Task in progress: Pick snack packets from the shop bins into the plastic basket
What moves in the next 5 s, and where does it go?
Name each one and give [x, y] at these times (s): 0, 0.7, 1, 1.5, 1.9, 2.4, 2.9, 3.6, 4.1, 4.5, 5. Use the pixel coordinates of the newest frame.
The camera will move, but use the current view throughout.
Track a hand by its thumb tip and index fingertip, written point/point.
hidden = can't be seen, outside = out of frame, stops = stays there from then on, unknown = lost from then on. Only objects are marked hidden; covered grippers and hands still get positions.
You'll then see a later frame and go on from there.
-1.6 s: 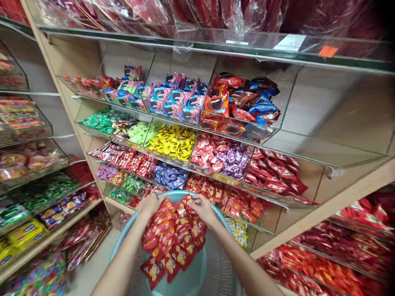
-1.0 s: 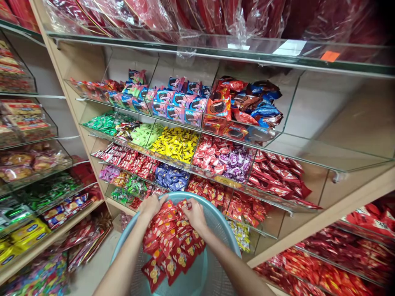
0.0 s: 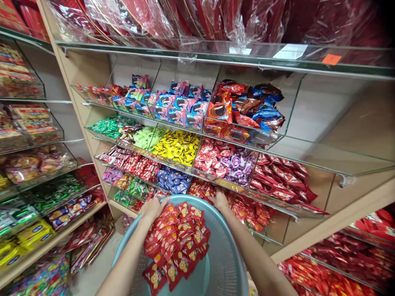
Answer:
light blue plastic basket: [180, 253] [179, 255] [179, 256] [179, 256] [179, 256] [178, 256] [179, 257] [178, 256] [179, 256] [179, 257] [179, 264]
red snack packet: hidden [216, 191] [202, 203] [204, 207] [197, 208] [196, 209] [195, 212] [192, 212] [197, 215] [197, 215] hidden
red snack packet: hidden hidden hidden hidden hidden hidden hidden hidden hidden [214, 194] [194, 225]
right hand: [210, 197]/[214, 188] [213, 189]/[216, 188] [198, 210]/[200, 193] [201, 214]/[203, 197] [196, 211]/[196, 201] [196, 212]/[196, 202] [194, 217]/[197, 207] [189, 212]/[192, 202] [211, 190]/[212, 187] [214, 189]/[213, 189] [198, 221]/[196, 223]

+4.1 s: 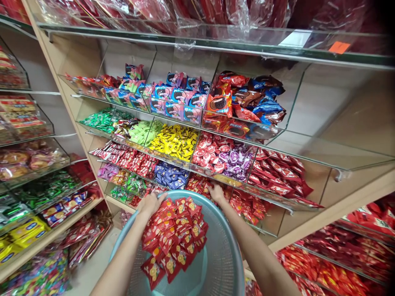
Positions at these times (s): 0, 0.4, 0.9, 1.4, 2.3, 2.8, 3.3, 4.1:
light blue plastic basket: [177, 250] [177, 251] [177, 258] [177, 254] [176, 252] [174, 254] [173, 253] [174, 262]
red snack packet: hidden [211, 189] [192, 220] [147, 270] [146, 270] [143, 277] [142, 276] [143, 280]
red snack packet: hidden hidden hidden hidden hidden hidden [209, 192] [175, 224]
right hand: [209, 186]/[209, 182] [212, 184]/[211, 184] [196, 216]/[194, 218] [143, 272]/[147, 267] [183, 202]/[179, 202] [217, 197]/[214, 195] [205, 192]/[207, 194] [182, 223]/[182, 216]

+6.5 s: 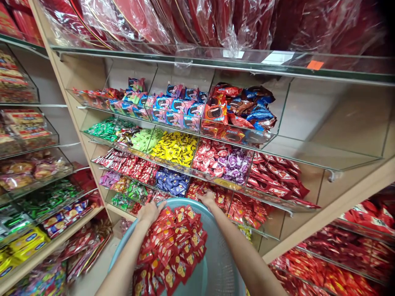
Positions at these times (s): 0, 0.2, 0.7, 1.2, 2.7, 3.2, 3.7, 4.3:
light blue plastic basket: [177, 254] [177, 255] [177, 259] [176, 269] [176, 257] [175, 259] [176, 259] [177, 264]
red snack packet: hidden hidden [207, 196] [165, 272] hidden hidden hidden hidden
red snack packet: hidden hidden hidden hidden hidden hidden [204, 195] [216, 196]

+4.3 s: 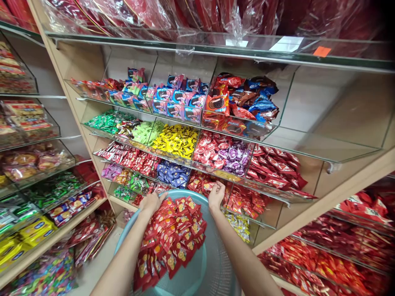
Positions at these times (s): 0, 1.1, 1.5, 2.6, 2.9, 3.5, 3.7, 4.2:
red snack packet: [215, 187] [162, 254] [161, 258] [161, 258] [161, 258] [161, 258] [161, 258] hidden
red snack packet: hidden hidden hidden hidden [215, 190] [207, 198] [198, 210] [167, 248]
right hand: [216, 184]/[216, 182] [162, 259]/[159, 239] [171, 225]/[173, 219] [210, 194]/[214, 192] [212, 192]/[216, 190] [213, 200]/[213, 194] [206, 203]/[204, 199] [169, 244]/[169, 238]

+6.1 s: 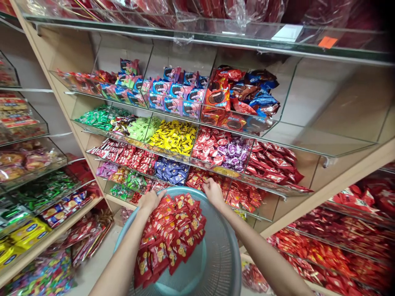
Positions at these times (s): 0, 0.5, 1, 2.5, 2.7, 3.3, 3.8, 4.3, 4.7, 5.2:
red snack packet: hidden hidden [215, 187] [183, 254] [177, 254] [175, 252] [176, 253] [176, 254] hidden hidden
red snack packet: hidden hidden hidden hidden hidden hidden hidden [208, 186] [193, 214] [177, 251]
right hand: [204, 186]/[204, 185] [213, 192]/[216, 186] [211, 193]/[214, 190] [184, 260]/[187, 249] [180, 261]/[182, 248] [192, 211]/[193, 215] [211, 189]/[204, 183] [206, 187]/[207, 179] [189, 211]/[189, 211] [175, 264]/[180, 248]

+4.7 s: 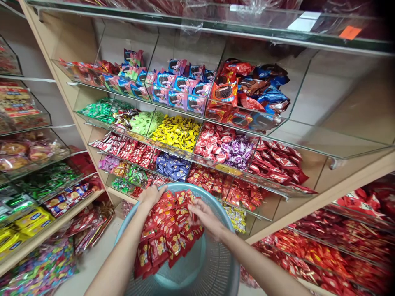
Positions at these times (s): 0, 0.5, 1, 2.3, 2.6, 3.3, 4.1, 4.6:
light blue plastic basket: [177, 245] [177, 245] [176, 246] [177, 235] [176, 236] [176, 240] stops
red snack packet: [194, 210] [177, 246] [175, 251] [173, 244] [173, 244] hidden hidden hidden
red snack packet: hidden hidden hidden hidden [209, 184] [199, 195] [176, 240] [173, 244]
right hand: [189, 207]/[190, 207] [174, 258]/[180, 242] [176, 259]/[182, 250] [205, 190]/[206, 187] [205, 186]/[207, 186] [204, 197]/[198, 196] [174, 241]/[181, 234] [173, 243]/[177, 235]

